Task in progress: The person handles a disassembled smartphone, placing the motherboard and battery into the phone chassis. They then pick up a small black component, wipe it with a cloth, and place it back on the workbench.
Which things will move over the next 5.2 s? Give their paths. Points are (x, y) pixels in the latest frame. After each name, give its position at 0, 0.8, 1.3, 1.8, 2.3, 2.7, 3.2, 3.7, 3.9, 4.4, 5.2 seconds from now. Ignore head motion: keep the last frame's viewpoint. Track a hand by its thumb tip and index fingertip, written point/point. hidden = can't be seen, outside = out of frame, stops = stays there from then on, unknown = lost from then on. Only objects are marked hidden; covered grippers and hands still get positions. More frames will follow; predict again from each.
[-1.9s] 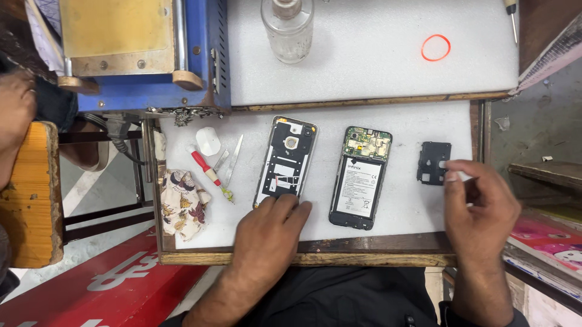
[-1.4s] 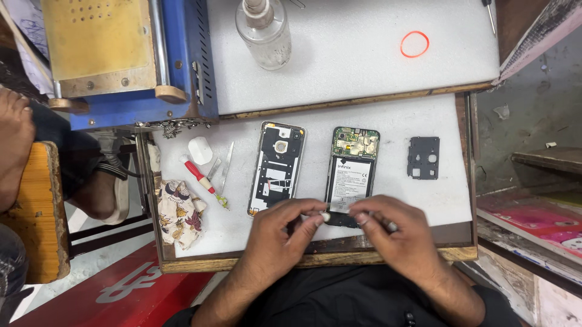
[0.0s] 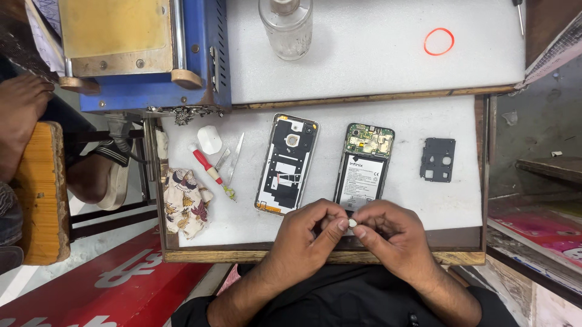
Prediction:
small round white fingerprint sensor: (352, 223) (373, 216) (387, 213) (372, 220) (374, 220) (375, 225) (374, 219) hidden hidden hidden hidden
clear spray bottle: (287, 25) (287, 25) (315, 183) (347, 240) (352, 242) (287, 75) (282, 71) stops
patterned cloth rag: (185, 203) (185, 203) (185, 203) (185, 203) (185, 203) (185, 203) (191, 205) (361, 227) (357, 219) (358, 217) (355, 231)
left hand: (345, 222)/(342, 220) (236, 181)/(211, 141) (337, 198)/(319, 135) (363, 264)/(364, 220) (373, 266)/(380, 228) (318, 96)/(283, 43) (187, 206)/(169, 187) (360, 234)/(357, 207) (361, 226)/(360, 200) (365, 210)/(354, 200) (353, 216)/(360, 204)
right hand: (357, 231)/(354, 220) (373, 221)/(370, 209) (383, 221)/(382, 205) (371, 228)/(368, 213) (373, 228)/(370, 213) (372, 232)/(371, 217) (373, 225)/(370, 210) (364, 224)/(355, 211) (366, 224)/(354, 210) (362, 223)/(351, 214) (369, 217)/(361, 209)

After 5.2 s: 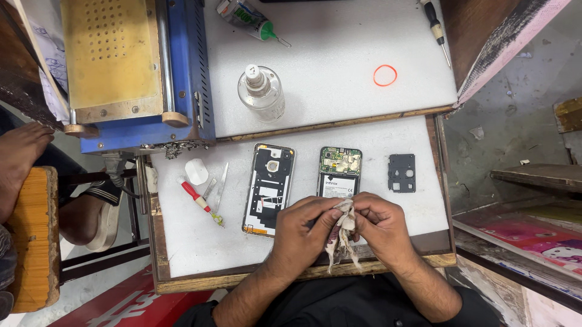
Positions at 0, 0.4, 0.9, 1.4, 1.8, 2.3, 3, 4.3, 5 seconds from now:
small round white fingerprint sensor: hidden hidden (340, 197) (325, 195) hidden hidden (335, 198) (341, 214) (336, 213)
patterned cloth rag: (342, 232) (330, 227) (247, 244) (272, 242) hidden hidden hidden hidden (322, 230)
left hand: (335, 212)/(341, 201) (318, 206)/(325, 202) (239, 212)/(250, 210) (261, 222)/(269, 220) (312, 211)/(314, 198) (320, 211)/(325, 190) (323, 213)/(329, 198) (319, 225)/(328, 210) (322, 215)/(320, 206)
right hand: (352, 215)/(344, 209) (354, 210)/(347, 206) (369, 203)/(365, 191) (327, 203)/(330, 191) (327, 205)/(328, 194) (341, 219)/(337, 200) (347, 223)/(339, 202) (349, 231)/(349, 212) (347, 224)/(345, 211)

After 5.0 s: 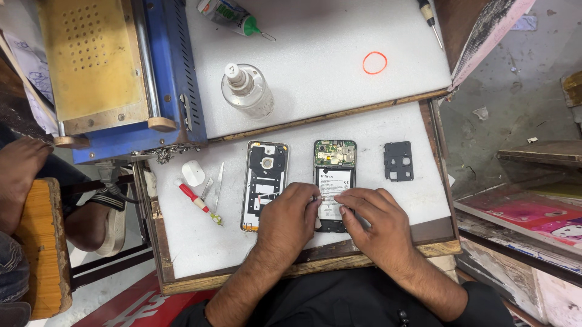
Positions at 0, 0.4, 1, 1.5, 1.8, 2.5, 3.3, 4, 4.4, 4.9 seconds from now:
small round white fingerprint sensor: (331, 200) (327, 207) (337, 199) (340, 198) (341, 197) (345, 196) (346, 198) (346, 199) (329, 212) (334, 212)
patterned cloth rag: (317, 218) (313, 228) (329, 220) (337, 219) (339, 214) (325, 223) (339, 224) (212, 240) (165, 243) (178, 243)
left hand: (317, 203)/(315, 194) (323, 211)/(318, 202) (327, 203)/(328, 187) (341, 201)/(339, 190) (340, 193)/(339, 186) (314, 191)/(320, 188) (331, 204)/(333, 192) (211, 215)/(205, 205) (211, 224)/(197, 207) (325, 215)/(325, 205)
right hand: (343, 210)/(339, 197) (335, 213)/(332, 205) (342, 202)/(337, 198) (349, 202)/(346, 201) (348, 200)/(346, 199) (353, 200)/(348, 199) (345, 204)/(345, 202) (352, 204)/(351, 204) (337, 217)/(337, 216) (339, 214)/(337, 210)

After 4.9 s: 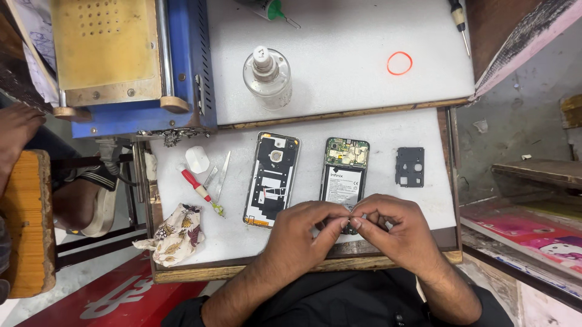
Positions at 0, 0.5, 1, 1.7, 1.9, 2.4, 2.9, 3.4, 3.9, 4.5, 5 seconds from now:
small round white fingerprint sensor: (349, 219) (354, 209) (350, 170) (346, 160) (344, 157) (341, 157) (341, 156) (354, 159) (354, 159) hidden hidden
open phone chassis with battery and motherboard: (344, 183) (344, 183) (344, 183) (344, 183) (344, 183) (344, 183) (344, 183) (344, 183) (344, 188) (340, 197) (330, 196)
left hand: (343, 223)/(344, 212) (354, 213)/(351, 202) (347, 176)/(344, 171) (328, 170)/(330, 160) (322, 173)/(332, 155) (321, 170)/(334, 150) (316, 174)/(333, 152) (335, 177)/(343, 155) (348, 197)/(345, 161) (330, 232)/(363, 200) (335, 260)/(337, 218)
right hand: (356, 222)/(353, 217) (362, 209)/(358, 201) (357, 180)/(357, 173) (353, 161)/(354, 158) (350, 158)/(355, 157) (347, 155)/(354, 157) (347, 154)/(355, 157) (366, 143)/(366, 146) (472, 124)/(451, 127) (461, 132)/(442, 132) (460, 135)/(464, 119)

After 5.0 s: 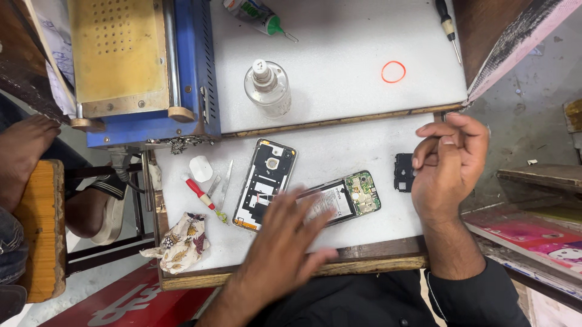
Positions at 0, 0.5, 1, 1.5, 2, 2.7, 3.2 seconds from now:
black plastic motherboard cover: (406, 173) (406, 173) (412, 178) (332, 215) (326, 212) (349, 200) (358, 196)
left hand: (333, 259)/(333, 217) outside/(348, 309) (323, 315)/(337, 308) (330, 246)/(307, 207) (331, 241)/(320, 205) (368, 224)/(368, 194) (384, 215)/(386, 190)
right hand: (449, 138)/(452, 122) (434, 149)/(441, 137) (401, 186)/(403, 154) (341, 223)/(345, 206) (350, 229)/(349, 215) (438, 194)/(426, 189) (409, 196)/(401, 186)

